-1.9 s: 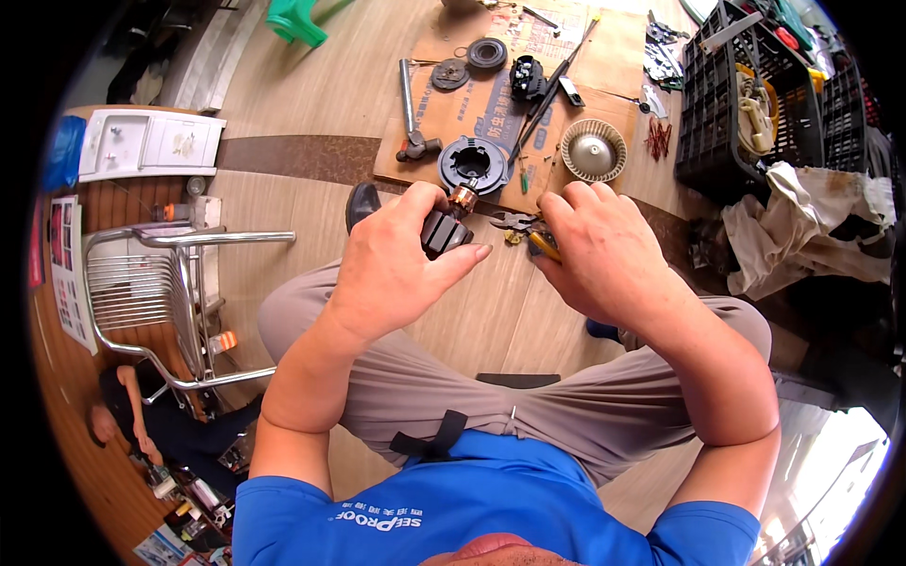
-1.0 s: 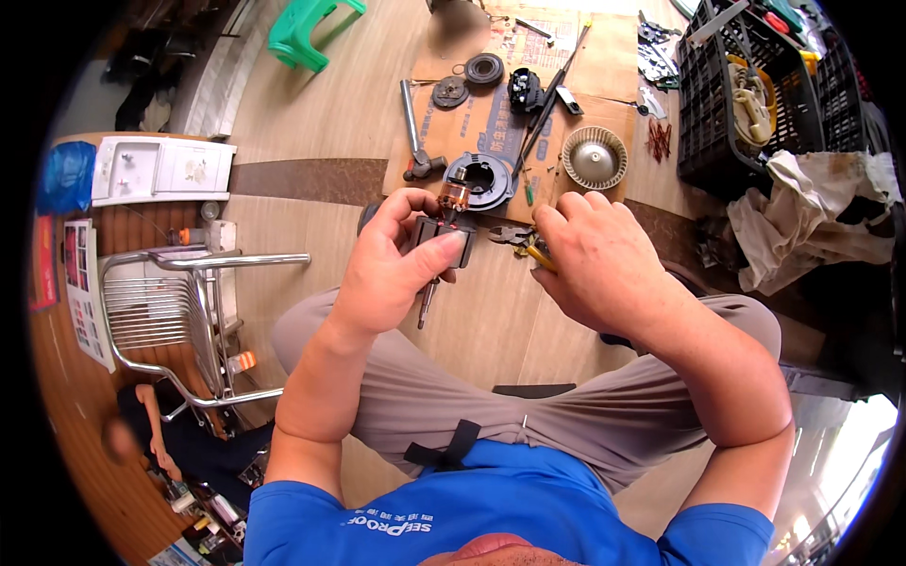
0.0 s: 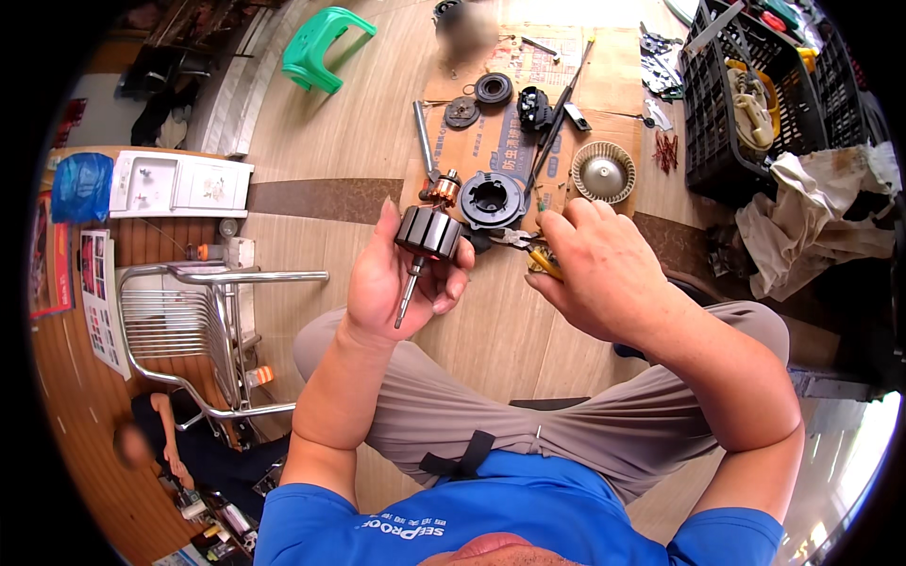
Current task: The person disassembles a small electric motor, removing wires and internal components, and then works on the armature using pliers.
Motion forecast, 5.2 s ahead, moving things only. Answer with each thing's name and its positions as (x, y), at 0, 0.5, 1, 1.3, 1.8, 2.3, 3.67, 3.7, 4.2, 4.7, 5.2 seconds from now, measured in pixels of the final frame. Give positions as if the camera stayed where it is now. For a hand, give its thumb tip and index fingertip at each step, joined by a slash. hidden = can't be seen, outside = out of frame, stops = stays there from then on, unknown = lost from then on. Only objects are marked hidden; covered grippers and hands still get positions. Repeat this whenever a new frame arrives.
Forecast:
motor armature with copper windings: (429, 233) (431, 235) (447, 245) (447, 250) (456, 260) (462, 265) (468, 269) (469, 268) (478, 265) (488, 265) (474, 270)
yellow-handled cutting pliers: (535, 249) (529, 219) (520, 227) (508, 228) (503, 228) (494, 231) (492, 238) (495, 237) (494, 236) (493, 237) (482, 239)
left hand: (380, 205)/(450, 215) (384, 213)/(465, 225) (395, 224)/(478, 219) (389, 232)/(480, 222) (392, 248)/(514, 250) (398, 256)/(478, 215) (404, 259)/(480, 216) (404, 257)/(481, 215) (410, 255)/(493, 223) (417, 253)/(505, 231) (409, 253)/(493, 237)
right hand: (545, 276)/(560, 240) (536, 248)/(545, 192) (549, 230)/(535, 185) (542, 234)/(524, 186) (534, 239)/(523, 184) (550, 236)/(525, 184) (532, 236)/(524, 179) (535, 235)/(524, 179) (531, 235)/(526, 180) (531, 238)/(531, 183) (540, 227)/(524, 187)

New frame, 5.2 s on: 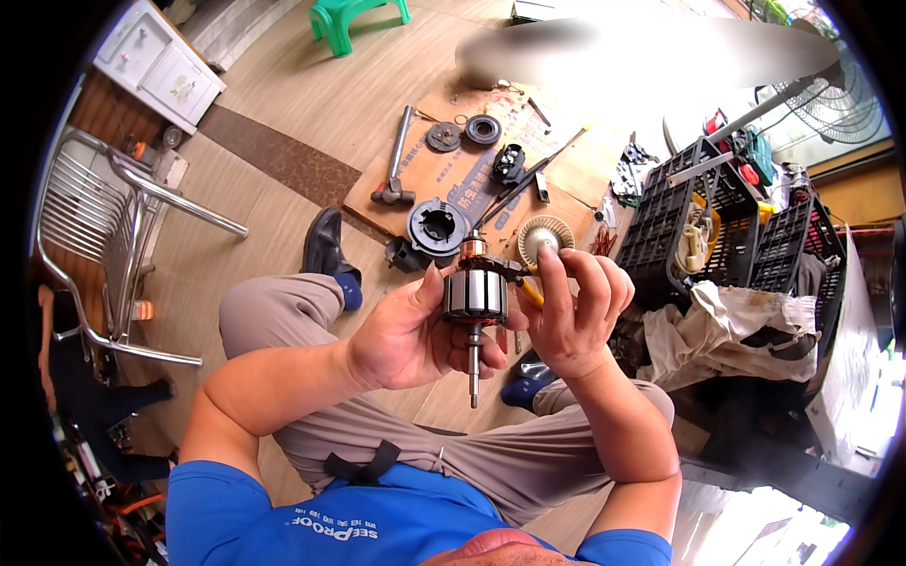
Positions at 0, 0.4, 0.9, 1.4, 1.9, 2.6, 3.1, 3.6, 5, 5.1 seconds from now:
motor armature with copper windings: (474, 296) (475, 297) (473, 293) (475, 298) (470, 299) (452, 229) (431, 193) (458, 187) (506, 199) (501, 205)
yellow-handled cutting pliers: (522, 279) (523, 280) (527, 280) (536, 284) (569, 269) (556, 282) (521, 304) (516, 315) stops
left hand: (419, 258)/(499, 275) (422, 257)/(502, 281) (419, 257)/(497, 276) (436, 266)/(489, 257) (446, 263)/(483, 265) (415, 201)/(465, 201) (411, 177)/(445, 163) (454, 168)/(472, 142) (502, 226)/(518, 175) (504, 234)/(517, 185)
right hand: (534, 280)/(544, 248) (529, 283)/(547, 253) (537, 280)/(546, 254) (551, 277)/(549, 250) (578, 268)/(583, 236) (547, 289)/(562, 278) (517, 311)/(539, 301) (521, 258)/(539, 254) (526, 217)/(526, 213) (524, 218)/(520, 204)

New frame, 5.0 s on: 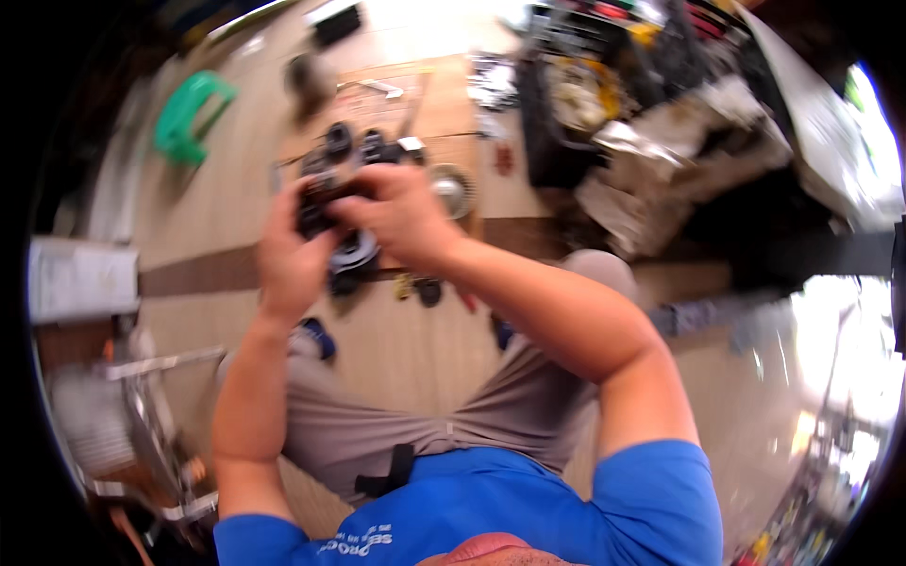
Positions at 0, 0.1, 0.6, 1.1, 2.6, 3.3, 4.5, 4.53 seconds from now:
motor armature with copper windings: (320, 207) (314, 216) (305, 229) (310, 234) (270, 216) (270, 215) (296, 236) (299, 237)
thin copper wire strand: hidden hidden hidden hidden (305, 245) (310, 219) (323, 216) (324, 215)
left hand: (338, 227)/(320, 181) (340, 232)/(319, 190) (329, 247)/(308, 200) (328, 251)/(305, 210) (266, 220)/(266, 197) (240, 216)/(268, 199) (261, 238)/(289, 200) (264, 239)/(291, 200)
right hand: (338, 210)/(342, 204) (328, 214)/(323, 205) (324, 224)/(320, 221) (321, 232)/(322, 232) (320, 251)/(316, 236) (311, 217)/(312, 221) (324, 220)/(327, 224) (326, 217)/(330, 220)

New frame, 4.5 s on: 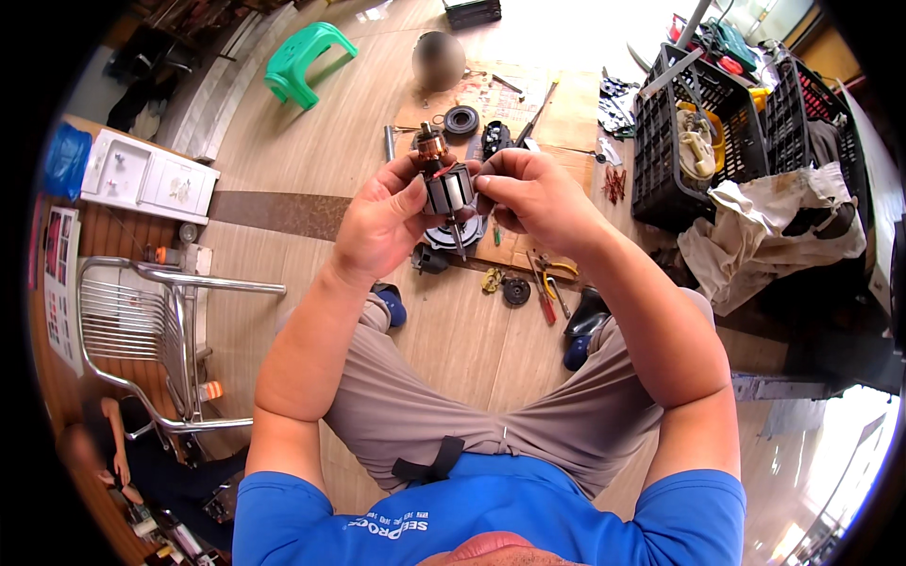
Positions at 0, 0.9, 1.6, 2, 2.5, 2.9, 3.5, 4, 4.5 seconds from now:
motor armature with copper windings: (447, 188) (396, 157) (423, 170) (452, 191) (411, 164) (370, 148) (409, 166) (449, 190) (446, 198)
thin copper wire strand: (473, 177) (451, 198) (463, 181) (475, 175) (461, 181) (463, 181) (471, 203) (471, 201) (477, 167)
left hand: (413, 176)/(447, 150) (390, 150)/(396, 135) (398, 158)/(418, 139) (434, 200)/(447, 159) (430, 183)/(422, 151) (330, 139)/(376, 130) (378, 151)/(411, 152) (424, 179)/(444, 157) (452, 208)/(453, 169)
right hand: (476, 179)/(476, 184) (491, 227)/(501, 216) (496, 217)/(479, 193) (476, 193)/(463, 182) (495, 185)/(492, 172) (516, 212)/(515, 212) (501, 232)/(514, 225) (462, 207)/(453, 204) (499, 173)/(499, 168)

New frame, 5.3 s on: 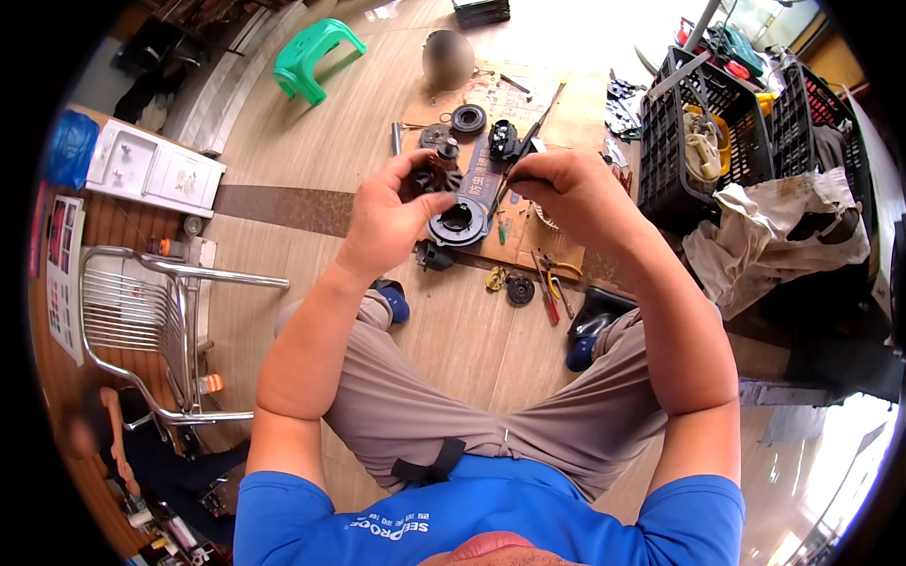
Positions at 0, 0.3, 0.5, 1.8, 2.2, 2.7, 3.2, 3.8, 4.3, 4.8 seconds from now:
motor armature with copper windings: (436, 175) (417, 160) (396, 148) (443, 183) (457, 195) (451, 192) (404, 151) (365, 139) (445, 190) (454, 209)
thin copper wire strand: (487, 175) (468, 197) (455, 196) (470, 192) (483, 178) (495, 168) (447, 202) (449, 200) (470, 196) (483, 173)
left hand: (450, 200)/(445, 161) (433, 174)/(420, 144) (397, 150)/(396, 130) (411, 181)/(441, 147) (427, 197)/(454, 155) (451, 204)/(456, 167) (419, 160)/(408, 136) (333, 136)/(356, 119) (418, 186)/(436, 157) (443, 207)/(451, 174)
right hand: (518, 189)/(509, 178) (505, 221)/(509, 218) (504, 231)/(507, 225) (470, 201)/(465, 188) (490, 189)/(488, 182) (518, 169)/(524, 174) (484, 239)/(482, 229) (495, 233)/(493, 220) (461, 203)/(455, 205) (499, 175)/(502, 169)

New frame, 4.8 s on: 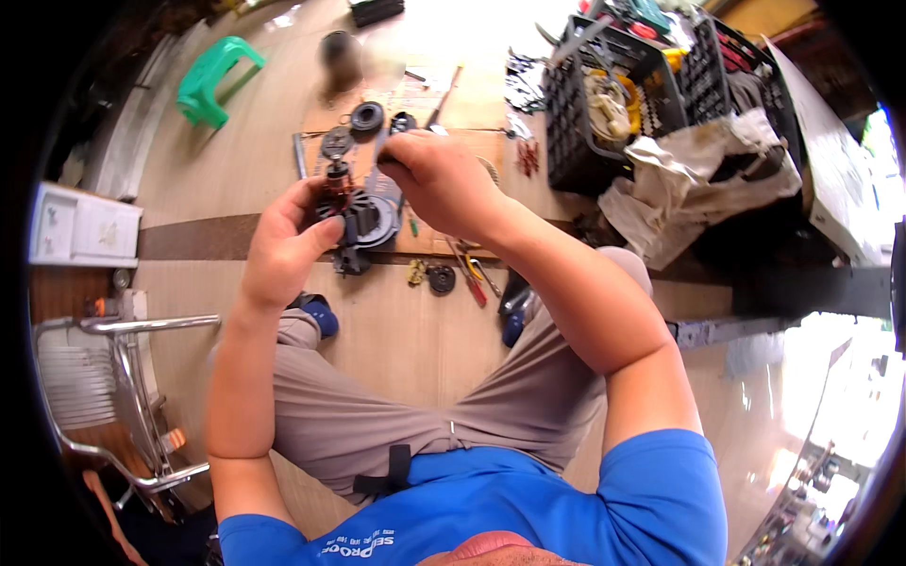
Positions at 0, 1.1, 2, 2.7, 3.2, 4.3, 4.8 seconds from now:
motor armature with copper windings: (344, 214) (305, 179) (332, 212) (292, 180) (263, 165) (319, 187) (257, 166)
thin copper wire strand: (368, 171) (344, 207) (360, 175) (340, 208) (333, 202) (364, 173) (332, 195)
left hand: (332, 215)/(338, 179) (271, 176)/(301, 159) (341, 229)/(337, 185) (310, 186)/(299, 159) (228, 167)/(263, 149) (336, 205)/(328, 171) (224, 167)/(258, 150)
right hand: (384, 171)/(387, 163) (363, 235)/(349, 209) (380, 178)/(384, 172) (381, 227)/(383, 219) (381, 236)/(385, 227) (389, 179)/(387, 174) (384, 225)/(386, 216)

